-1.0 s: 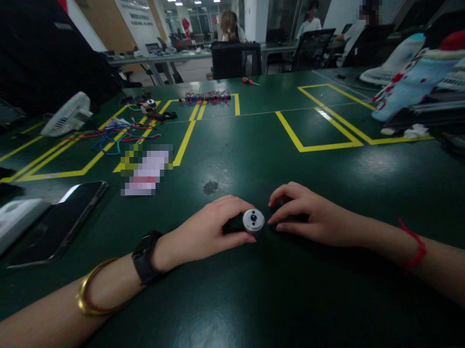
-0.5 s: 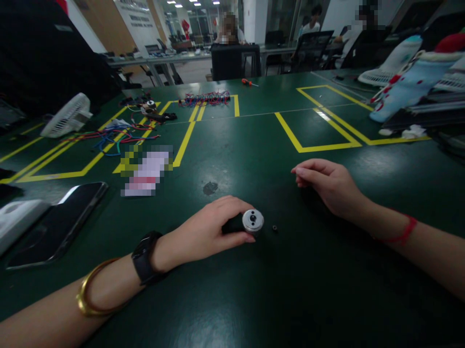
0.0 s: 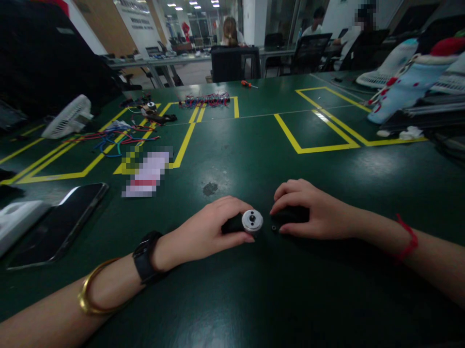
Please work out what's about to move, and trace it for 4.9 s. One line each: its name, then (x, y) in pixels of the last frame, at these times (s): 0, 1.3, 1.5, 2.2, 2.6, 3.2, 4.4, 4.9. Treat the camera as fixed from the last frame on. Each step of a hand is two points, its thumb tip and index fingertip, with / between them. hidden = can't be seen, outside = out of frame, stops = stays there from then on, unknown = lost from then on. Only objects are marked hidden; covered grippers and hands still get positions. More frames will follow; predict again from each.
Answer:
small dark metal gear: (274, 228) (274, 228) (274, 228) (274, 228) (252, 218) (271, 228) (272, 229) (264, 212)
right hand: (284, 233)/(275, 218) (289, 175)/(286, 184) (296, 162)/(292, 172) (273, 200)/(266, 197) (258, 220)/(252, 217) (276, 232)/(270, 230) (284, 187)/(280, 188) (270, 218)/(265, 212)

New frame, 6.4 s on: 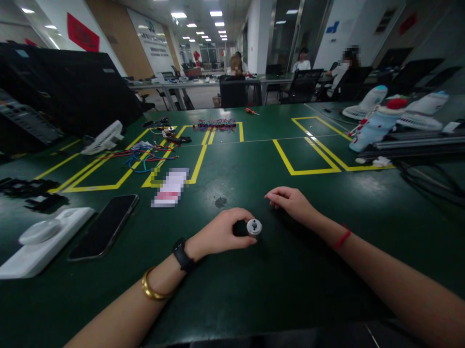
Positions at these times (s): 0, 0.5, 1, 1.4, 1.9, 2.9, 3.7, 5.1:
small dark metal gear: (254, 225) (254, 225) (269, 221) (267, 235) (268, 233) (266, 233) (251, 229) (251, 229)
right hand: (269, 196)/(266, 199) (265, 219)/(260, 212) (270, 222)/(267, 220) (270, 238)/(265, 235) (283, 196)/(280, 200) (270, 234)/(267, 232) (278, 197)/(280, 204) (269, 219)/(261, 216)

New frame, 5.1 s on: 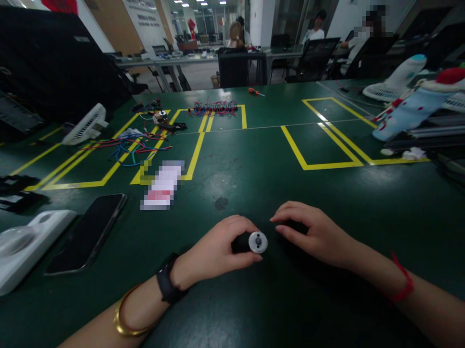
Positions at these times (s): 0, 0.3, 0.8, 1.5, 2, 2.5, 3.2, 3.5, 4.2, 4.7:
small dark metal gear: (259, 242) (266, 240) (277, 238) (278, 247) (278, 247) (278, 243) (259, 240) stops
right hand: (280, 230)/(270, 224) (261, 249)/(254, 243) (284, 243)/(279, 241) (283, 245)/(271, 237) (287, 237)/(282, 229) (281, 245)/(279, 241) (277, 255)/(261, 242) (294, 216)/(292, 224) (297, 203)/(285, 204) (265, 246)/(257, 243)

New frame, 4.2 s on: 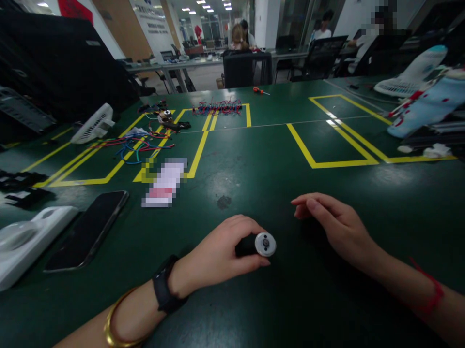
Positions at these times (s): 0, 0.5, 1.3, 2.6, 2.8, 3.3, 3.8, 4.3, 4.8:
small dark metal gear: (266, 243) (264, 245) (282, 248) (281, 249) (277, 230) (266, 244) stops
right hand: (308, 202)/(295, 204) (273, 249)/(264, 245) (289, 253)/(280, 250) (287, 254)/(282, 250) (283, 237)/(276, 227) (274, 251)/(264, 245) (293, 212)/(289, 216) (300, 198)/(296, 199) (300, 210)/(296, 211)

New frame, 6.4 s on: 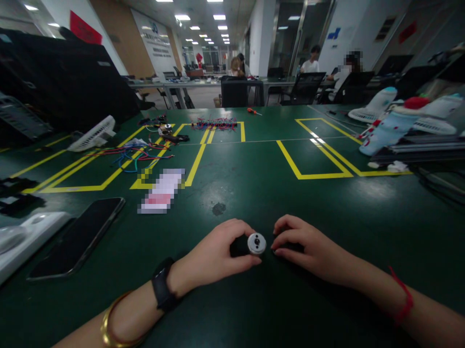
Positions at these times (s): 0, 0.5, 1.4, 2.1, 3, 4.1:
small dark metal gear: (273, 251) (276, 252) (276, 252) (256, 242) stops
right hand: (280, 254)/(273, 253) (310, 200)/(304, 201) (292, 244)/(287, 240) (264, 244)/(255, 237) (277, 230)/(273, 237) (273, 243)/(263, 229)

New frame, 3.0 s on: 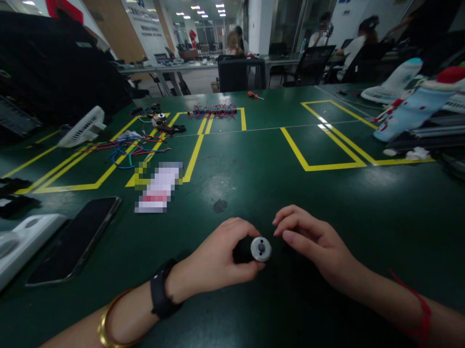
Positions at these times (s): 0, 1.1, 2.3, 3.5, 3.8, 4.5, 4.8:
small dark metal gear: (262, 247) (262, 247) (262, 247) (262, 247) (269, 238) (263, 247) (261, 248)
right hand: (284, 234)/(280, 241) (279, 247)/(268, 232) (292, 244)/(283, 238) (289, 262)/(285, 251) (276, 244)/(268, 235) (270, 255)/(263, 251) (298, 220)/(288, 237)

